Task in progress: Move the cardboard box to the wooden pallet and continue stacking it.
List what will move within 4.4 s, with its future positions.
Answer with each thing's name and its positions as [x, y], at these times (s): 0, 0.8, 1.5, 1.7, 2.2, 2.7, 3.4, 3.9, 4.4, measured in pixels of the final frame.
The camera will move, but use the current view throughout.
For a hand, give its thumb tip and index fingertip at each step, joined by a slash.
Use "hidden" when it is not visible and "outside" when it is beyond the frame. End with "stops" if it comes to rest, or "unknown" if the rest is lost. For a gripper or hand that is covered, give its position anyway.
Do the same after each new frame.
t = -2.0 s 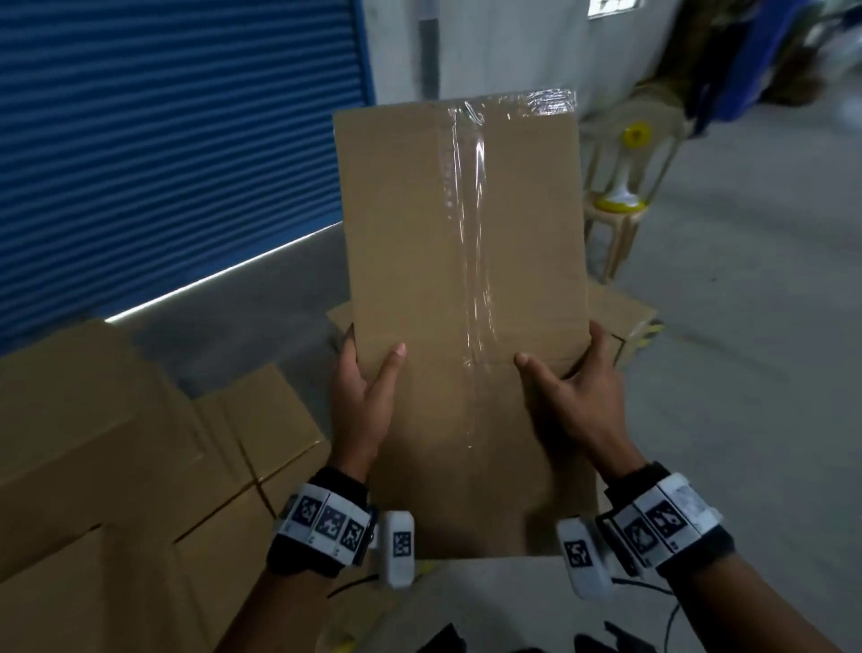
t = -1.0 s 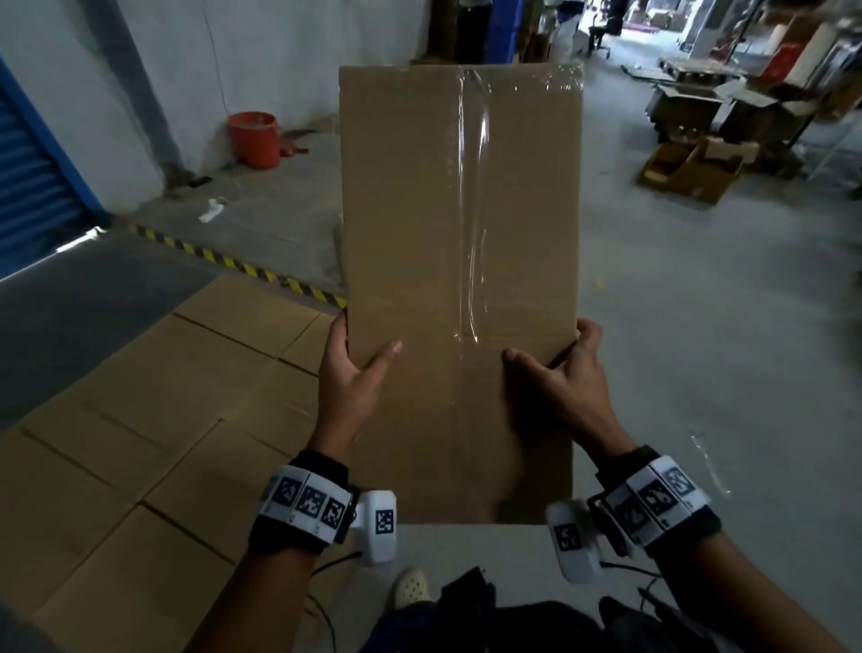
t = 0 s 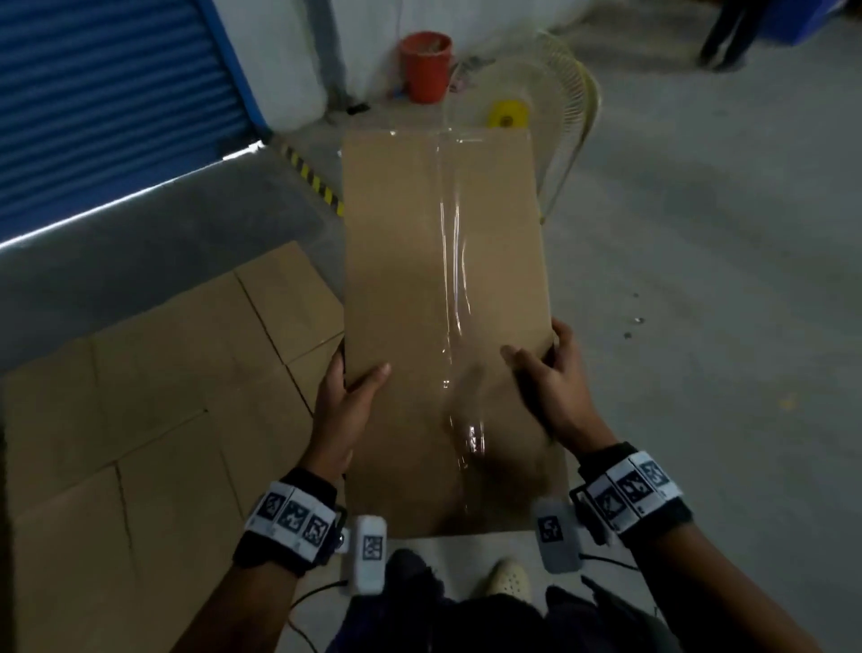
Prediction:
taped brown cardboard box: [450, 327] [295, 229] [278, 179] [278, 194] [276, 242] [259, 231] stops
left hand: [386, 363]/[363, 339] [251, 271]/[246, 270] [246, 207]/[244, 204] [251, 217]/[241, 224] [255, 292]/[253, 298] [247, 288]/[250, 283] [222, 288]/[240, 298] [230, 290]/[245, 291] [235, 288]/[236, 295]
right hand: [507, 346]/[539, 317] [345, 235]/[362, 217] [317, 188]/[324, 181] [315, 208]/[325, 200] [325, 266]/[324, 258] [309, 255]/[309, 245] [316, 267]/[307, 253] [316, 268]/[306, 254] [306, 259]/[310, 251]

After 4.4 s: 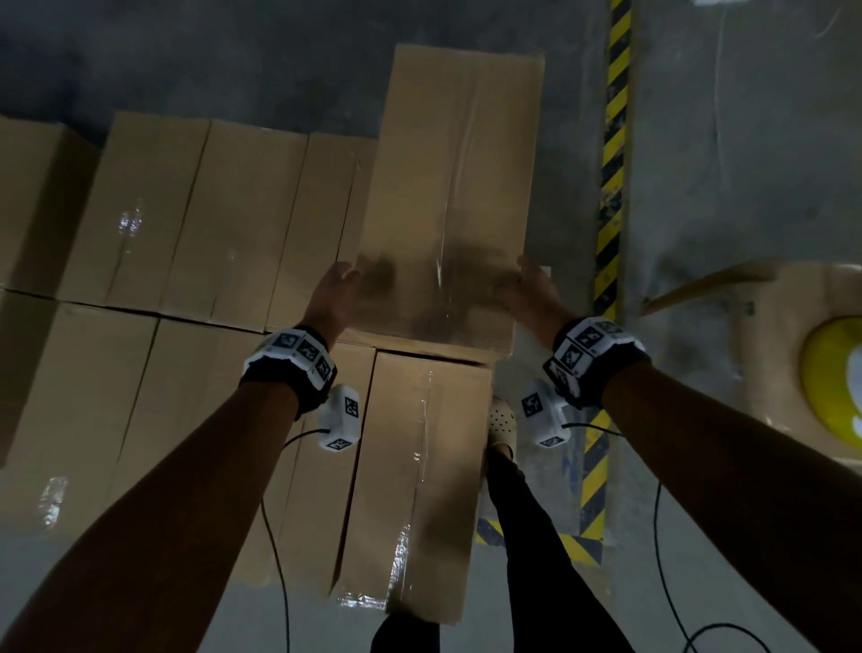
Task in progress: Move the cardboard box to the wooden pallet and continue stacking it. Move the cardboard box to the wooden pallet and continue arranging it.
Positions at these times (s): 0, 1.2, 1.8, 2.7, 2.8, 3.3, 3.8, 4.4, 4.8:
taped brown cardboard box: [448, 199] [442, 232] stops

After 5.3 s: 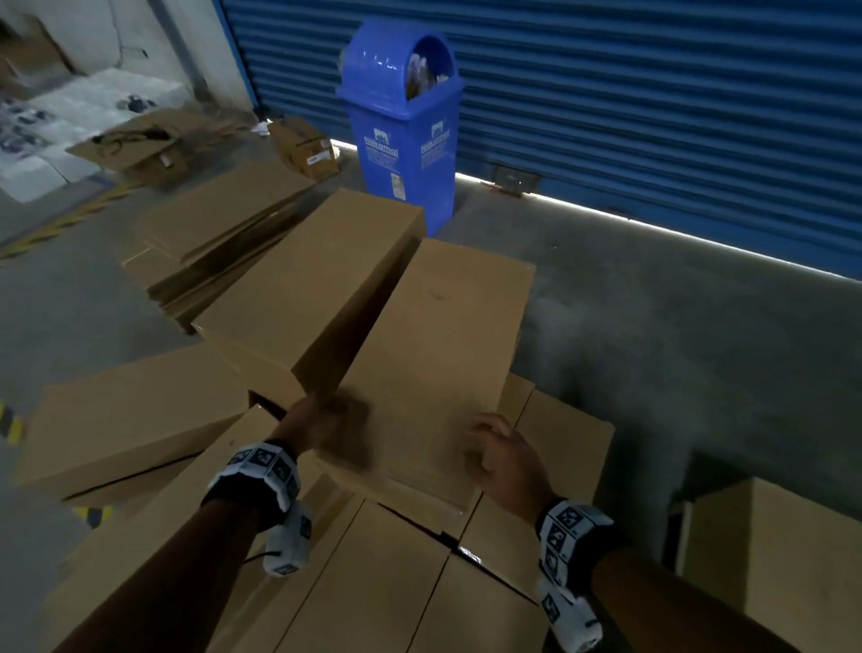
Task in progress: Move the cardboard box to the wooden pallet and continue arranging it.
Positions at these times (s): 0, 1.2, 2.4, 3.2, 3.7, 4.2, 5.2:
taped brown cardboard box: [431, 370] [517, 406] [550, 429] outside hidden hidden hidden
left hand: [337, 413]/[339, 411] [497, 397]/[503, 393] [511, 411]/[489, 406] unknown
right hand: [463, 458]/[465, 438] [525, 395]/[567, 385] [635, 457]/[662, 435] unknown

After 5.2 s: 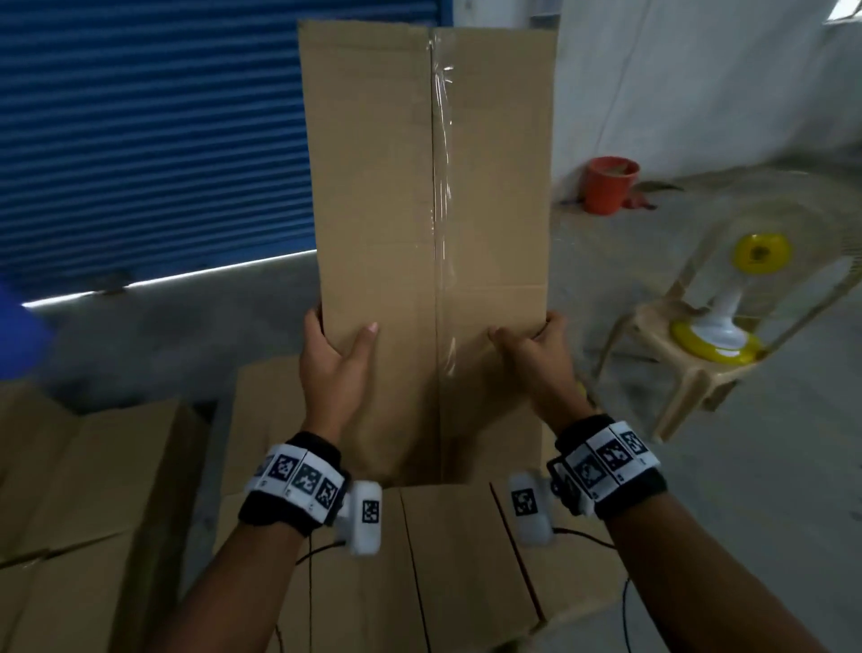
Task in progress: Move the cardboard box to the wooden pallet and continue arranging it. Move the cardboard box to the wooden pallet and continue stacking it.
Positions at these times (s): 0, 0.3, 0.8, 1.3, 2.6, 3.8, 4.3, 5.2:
taped brown cardboard box: [435, 263] [423, 261] [361, 287] [345, 290] [402, 351] [413, 354] [414, 352] [399, 358]
left hand: [370, 324]/[338, 302] [374, 304]/[350, 282] [310, 310]/[290, 296] [301, 319]/[288, 302] [376, 366]/[358, 349] [407, 410]/[394, 378] [409, 385]/[392, 373] [225, 331]/[201, 280]
right hand: [487, 328]/[525, 312] [479, 311]/[507, 298] [402, 312]/[432, 289] [389, 314]/[403, 284] [429, 343]/[433, 339] [471, 391]/[456, 359] [467, 395]/[458, 358] [292, 336]/[331, 280]

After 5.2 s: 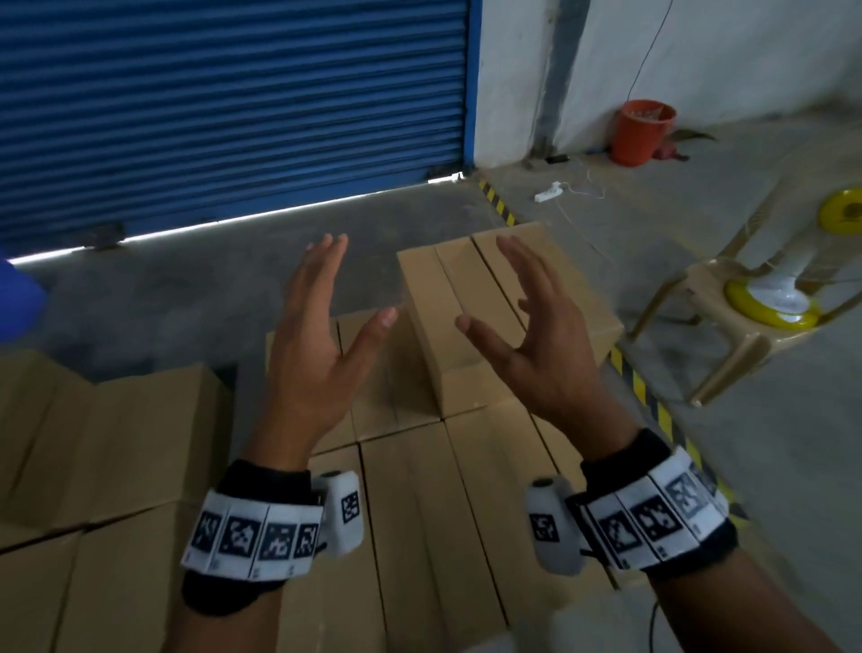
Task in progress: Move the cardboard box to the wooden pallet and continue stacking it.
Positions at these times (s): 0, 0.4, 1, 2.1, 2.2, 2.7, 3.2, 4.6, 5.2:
left hand: [385, 308]/[337, 238] outside unknown
right hand: [464, 313]/[504, 238] outside/[410, 536] unknown

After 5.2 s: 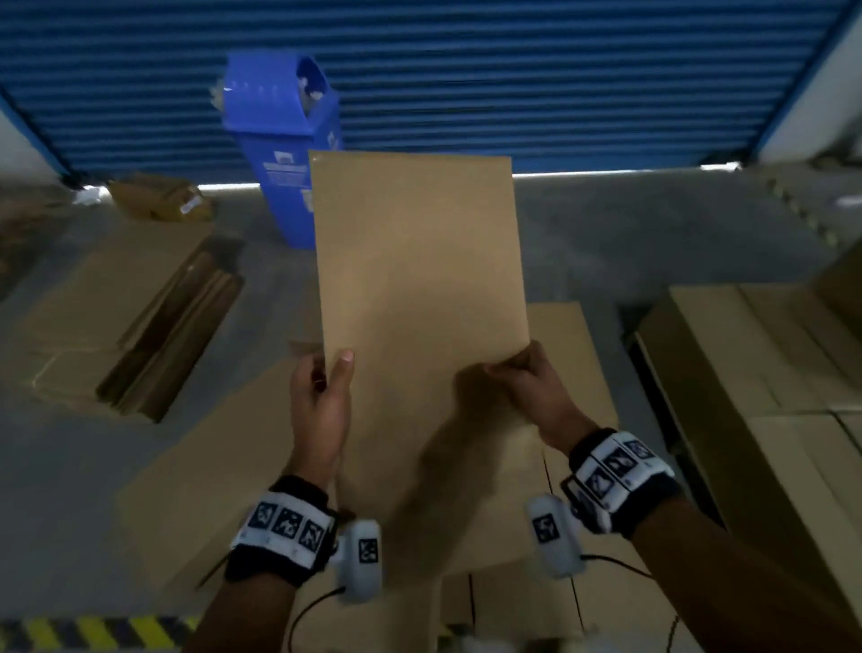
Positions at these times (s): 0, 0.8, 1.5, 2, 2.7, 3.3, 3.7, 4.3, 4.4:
taped brown cardboard box: [426, 357] outside outside outside outside outside outside outside outside
left hand: [342, 354]/[345, 351] outside outside outside outside outside outside outside outside
right hand: [481, 368]/[501, 346] outside unknown

